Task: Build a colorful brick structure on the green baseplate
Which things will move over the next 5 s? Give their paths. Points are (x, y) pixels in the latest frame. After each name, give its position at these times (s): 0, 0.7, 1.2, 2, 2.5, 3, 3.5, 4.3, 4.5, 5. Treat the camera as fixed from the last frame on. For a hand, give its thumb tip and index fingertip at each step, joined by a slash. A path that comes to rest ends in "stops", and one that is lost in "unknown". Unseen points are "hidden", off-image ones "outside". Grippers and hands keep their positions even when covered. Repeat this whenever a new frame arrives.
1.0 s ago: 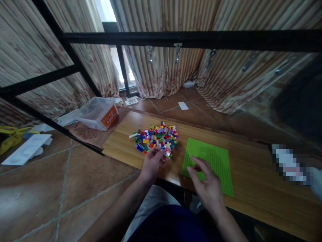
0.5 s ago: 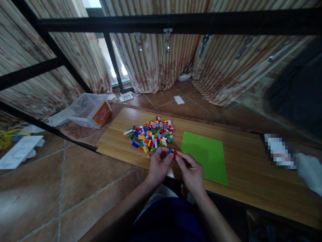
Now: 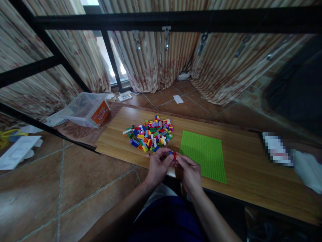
red brick: (175, 155) (174, 158) (177, 152) (174, 142) hidden hidden hidden hidden hidden hidden
wide blue brick: (171, 153) (172, 156) (171, 154) (142, 152) (131, 147) (143, 154) (162, 164) hidden hidden hidden
narrow blue brick: hidden hidden hidden hidden hidden (130, 141) (172, 155) (224, 158) stops
left hand: (176, 155)/(171, 151) (175, 156)/(172, 152) (171, 152)/(171, 148) (141, 147)/(144, 146) (136, 149)/(133, 143) (133, 144)/(132, 144) (168, 155)/(169, 161) (163, 136)/(163, 133) stops
right hand: (178, 156)/(176, 154) (175, 154)/(173, 155) (179, 149)/(175, 153) (169, 142)/(169, 140) (170, 146)/(166, 138) (176, 149)/(173, 145) (169, 157)/(165, 150) (222, 160)/(218, 154) stops

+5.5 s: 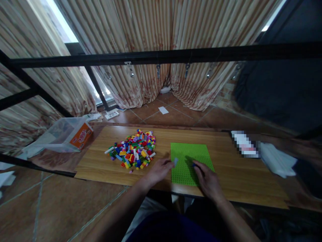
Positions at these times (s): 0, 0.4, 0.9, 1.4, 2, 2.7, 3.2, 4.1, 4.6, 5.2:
wide blue brick: hidden hidden hidden hidden hidden hidden (149, 175) (149, 171) (148, 169) (165, 160)
narrow blue brick: (195, 165) (181, 158) (158, 152) stops
gray brick: (176, 161) (164, 168) (148, 167) (147, 171) (141, 166) (142, 166) (191, 167) (201, 177) (203, 165) (190, 153)
left hand: (175, 163)/(176, 169) (163, 170)/(162, 176) (147, 170)/(146, 176) (145, 175)/(146, 177) (139, 168)/(141, 171) (141, 167)/(143, 172) (154, 177)/(157, 170) (122, 169)/(123, 167) (153, 166)/(155, 166) (171, 159)/(169, 165)
right hand: (195, 168)/(192, 162) (180, 160)/(179, 156) (158, 144)/(156, 143) (147, 134)/(146, 133) (147, 147)/(144, 146) (142, 162)/(142, 159) (184, 166)/(185, 162) (194, 176)/(195, 173) (200, 166)/(201, 160) (190, 154)/(188, 152)

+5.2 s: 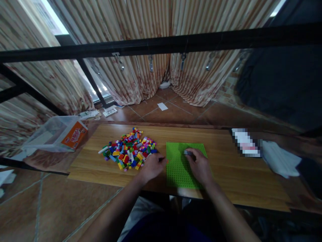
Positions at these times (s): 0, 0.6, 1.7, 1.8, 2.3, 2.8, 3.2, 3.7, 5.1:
wide blue brick: (160, 160) (163, 156) (179, 154) (178, 153) (178, 153) (178, 152) (178, 151) (178, 151) (178, 154)
gray brick: (187, 153) (177, 153) (185, 148) (185, 148) (187, 147) (188, 147) (187, 148) (187, 148) (181, 153)
left hand: (166, 159)/(165, 166) (166, 157)/(170, 154) (178, 157)/(180, 156) (178, 156)/(179, 156) (173, 156)/(177, 150) (176, 153)/(178, 154) (176, 153)/(177, 154) (176, 153)/(177, 155) (171, 157)/(176, 150)
right hand: (186, 154)/(185, 152) (178, 155)/(176, 151) (188, 150)/(186, 148) (188, 150)/(186, 148) (190, 150)/(188, 147) (190, 150)/(188, 147) (190, 150)/(188, 147) (189, 150)/(188, 147) (183, 156)/(183, 153)

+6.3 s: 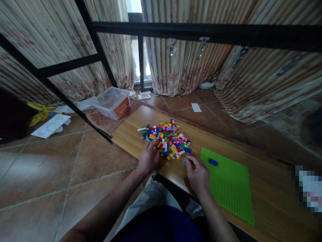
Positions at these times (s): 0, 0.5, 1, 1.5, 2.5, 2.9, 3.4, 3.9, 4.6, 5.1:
yellow brick: hidden hidden (173, 146) (178, 149) (199, 163) (205, 170) (212, 173) (232, 181) (236, 176) (225, 165)
tiny lilac brick: hidden hidden hidden (174, 157) hidden hidden hidden (129, 157) stops
left hand: (157, 151)/(159, 145) (154, 153)/(156, 147) (156, 153)/(157, 148) (181, 151)/(179, 150) (179, 147)/(182, 145) (175, 165)/(174, 164) (144, 196)/(144, 198) (146, 189)/(148, 193) (203, 177)/(209, 168) (209, 177)/(213, 165)
right hand: (187, 160)/(184, 157) (174, 150)/(172, 146) (174, 149)/(172, 144) (181, 153)/(180, 149) (201, 163)/(199, 158) (207, 170)/(203, 166) (216, 173)/(213, 166) (228, 180)/(231, 177) (236, 178)/(234, 174) (226, 166)/(221, 162)

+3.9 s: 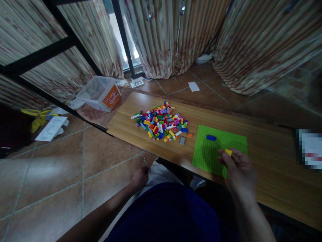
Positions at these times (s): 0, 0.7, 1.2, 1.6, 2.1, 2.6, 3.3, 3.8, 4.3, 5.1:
orange brick: (190, 135) (190, 135) (190, 135) (190, 135) hidden hidden (218, 138) stops
yellow brick: (228, 153) (232, 148) (221, 138) (225, 140) stops
left hand: (149, 172)/(151, 174) (200, 153)/(205, 144) (206, 153)/(209, 141) (206, 153)/(210, 140) (190, 135)/(191, 136) (220, 139)/(221, 140) (216, 141)/(217, 135) (215, 139)/(215, 139) (214, 137)/(214, 139) (212, 145)/(215, 135)
right hand: (223, 152)/(227, 149) (233, 149)/(231, 146) (223, 140)/(218, 136) (227, 142)/(222, 138) (228, 142)/(224, 138) stops

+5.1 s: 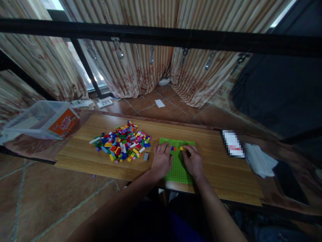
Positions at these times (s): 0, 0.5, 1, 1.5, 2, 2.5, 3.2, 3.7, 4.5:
right hand: (183, 150)/(181, 147) (177, 155)/(175, 149) (178, 155)/(175, 150) (178, 155)/(175, 151) (177, 155)/(175, 151) (177, 154)/(175, 150) (178, 154)/(175, 150) (179, 153)/(180, 145) (180, 152)/(178, 149)

